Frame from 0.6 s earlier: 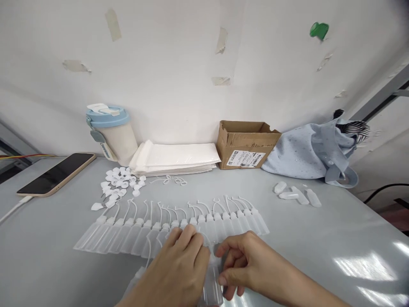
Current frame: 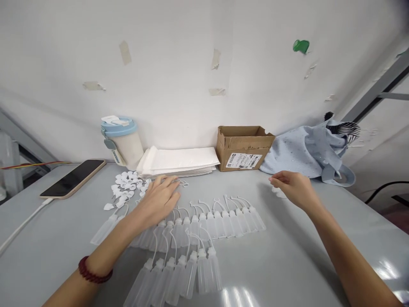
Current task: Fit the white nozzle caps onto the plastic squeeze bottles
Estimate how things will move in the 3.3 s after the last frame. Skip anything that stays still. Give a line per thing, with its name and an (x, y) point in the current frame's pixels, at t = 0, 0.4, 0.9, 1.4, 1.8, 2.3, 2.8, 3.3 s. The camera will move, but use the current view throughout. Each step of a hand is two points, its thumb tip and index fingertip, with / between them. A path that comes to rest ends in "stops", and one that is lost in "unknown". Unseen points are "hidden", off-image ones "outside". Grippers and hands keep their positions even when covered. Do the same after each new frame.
translucent squeeze bottle: (273, 182) (273, 182) (273, 185) (264, 178) (213, 217) (210, 218) (214, 221) (218, 223)
thin white tip-cap tether: hidden hidden (169, 186) (175, 187) (197, 207) (206, 212) (212, 211) (215, 212)
left hand: (176, 191)/(182, 188) (173, 188)/(178, 183) (168, 185)/(172, 184) (171, 186)/(171, 187) (192, 208)/(197, 208) (198, 226)/(210, 223) (198, 231)/(212, 223) (209, 239)/(219, 218)
right hand: (271, 179)/(271, 183) (289, 186)/(278, 184) (283, 188)/(269, 183) (264, 181)/(256, 176) (220, 226)/(213, 214) (217, 235)/(212, 214) (216, 237)/(213, 212) (215, 243)/(222, 224)

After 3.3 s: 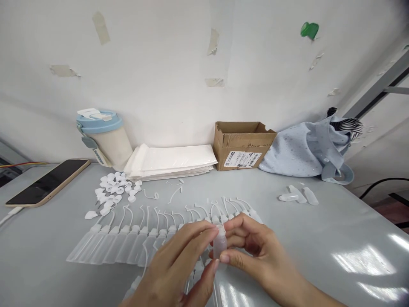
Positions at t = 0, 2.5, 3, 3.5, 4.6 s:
translucent squeeze bottle: (220, 244) (227, 275) (227, 275) (228, 288) (228, 288)
thin white tip-cap tether: (215, 227) (214, 239) stops
right hand: (215, 263)/(223, 236) (234, 288)/(236, 288) (233, 289)/(234, 286) (234, 278)/(238, 277) (295, 190)/(281, 185)

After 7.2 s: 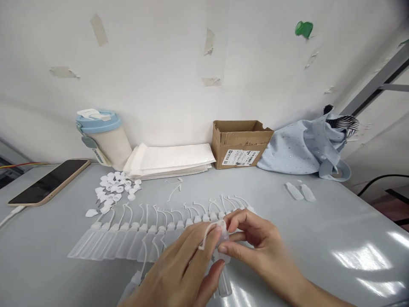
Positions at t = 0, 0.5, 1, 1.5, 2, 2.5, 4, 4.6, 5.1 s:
translucent squeeze bottle: (222, 239) (221, 242) (223, 242) (218, 257) (219, 253) (223, 259) (231, 271) stops
thin white tip-cap tether: (208, 231) (211, 222) (214, 227) (209, 227) (216, 224) (221, 230) (221, 240) (220, 238) (220, 236)
left hand: (214, 257)/(224, 231) (217, 260)/(228, 236) (212, 261)/(228, 240) (217, 267)/(226, 240) (220, 270)/(218, 233) (227, 284)/(223, 239) (196, 247)/(206, 227) (192, 243)/(203, 226) (187, 228)/(197, 215)
right hand: (217, 250)/(230, 238) (215, 264)/(230, 233) (216, 261)/(230, 235) (220, 253)/(223, 236) (223, 242)/(224, 241) (226, 271)/(231, 242) (238, 262)/(235, 256) (245, 299)/(243, 271) (242, 293)/(245, 269)

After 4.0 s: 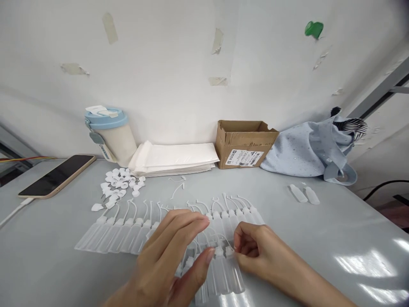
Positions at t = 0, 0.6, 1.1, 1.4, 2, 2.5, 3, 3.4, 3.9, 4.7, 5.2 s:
translucent squeeze bottle: (298, 194) (298, 194) (298, 194) (298, 194) (299, 193) (282, 184) (224, 243) (227, 235) (224, 232) (230, 230) (251, 263)
thin white tip-cap tether: (178, 189) (178, 189) (178, 189) (178, 189) (181, 187) (178, 188) (215, 225) (219, 225) (219, 220) (225, 219) (238, 238)
left hand: (201, 244)/(211, 225) (197, 240)/(208, 223) (192, 225)/(202, 213) (168, 196)/(175, 191) (174, 195)/(185, 187) (175, 191)/(179, 190) (203, 232)/(214, 229) (201, 241)/(218, 236) (209, 244)/(225, 235) (211, 250)/(229, 229) (194, 226)/(203, 206)
right hand: (241, 261)/(238, 255) (247, 299)/(246, 271) (244, 292)/(247, 268) (252, 209)/(264, 214) (292, 186)/(294, 185) (277, 188)/(277, 185) (223, 251)/(220, 225) (226, 247)/(221, 223) (227, 242)/(222, 228) (229, 237)/(233, 231) (255, 260)/(254, 256)

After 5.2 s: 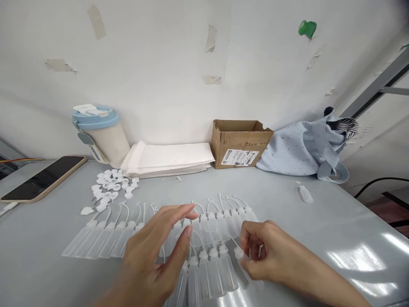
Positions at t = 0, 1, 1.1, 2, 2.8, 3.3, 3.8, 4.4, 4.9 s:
translucent squeeze bottle: (245, 264) (240, 266) (236, 267) stops
translucent squeeze bottle: (305, 194) (305, 194) (305, 194) (305, 194) (275, 189) (259, 205) (185, 235) (187, 225) (188, 227)
thin white tip-cap tether: (176, 178) (176, 178) (176, 178) (176, 178) (176, 178) (181, 174) (190, 216) (194, 216) (197, 215)
left hand: (187, 229)/(196, 208) (184, 232)/(194, 214) (185, 232)/(195, 214) (177, 213)/(183, 202) (178, 181)/(176, 174) (182, 179)/(182, 176) (181, 225)/(192, 222) (186, 233)/(197, 224) (184, 235)/(199, 229)
right hand: (249, 261)/(248, 257) (255, 291)/(252, 266) (258, 292)/(254, 271) (287, 179)/(292, 182) (264, 185)/(263, 182) (242, 192)/(240, 186) (206, 231)/(200, 215) (211, 232)/(198, 217) (202, 236)/(196, 219)

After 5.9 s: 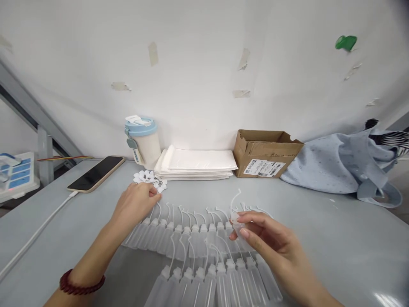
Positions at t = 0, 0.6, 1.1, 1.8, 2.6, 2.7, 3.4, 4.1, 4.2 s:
translucent squeeze bottle: (242, 229) (238, 227) (237, 235) (235, 244) (242, 249) (243, 249) (243, 248) (248, 251) (248, 251)
thin white tip-cap tether: (235, 200) (228, 209) (227, 235) hidden hidden hidden (224, 247) (229, 251) (225, 262)
white nozzle cap: (155, 191) (211, 219) (222, 225) (220, 239) (226, 244) (227, 245) (226, 242) (232, 248) (232, 249)
left hand: (161, 194)/(157, 201) (207, 217)/(207, 217) (220, 229)/(223, 228) (224, 240)/(221, 245) (223, 249)/(229, 251) (221, 249)/(231, 250) (229, 242)/(228, 252) (222, 253)/(232, 254) (223, 254)/(234, 251)
right hand: (243, 229)/(236, 225) (239, 231)/(235, 226) (239, 239)/(232, 235) (239, 250)/(226, 238) (236, 240)/(232, 229) (235, 239)/(233, 232) (237, 255)/(231, 242) (237, 231)/(253, 263) (238, 229)/(255, 262)

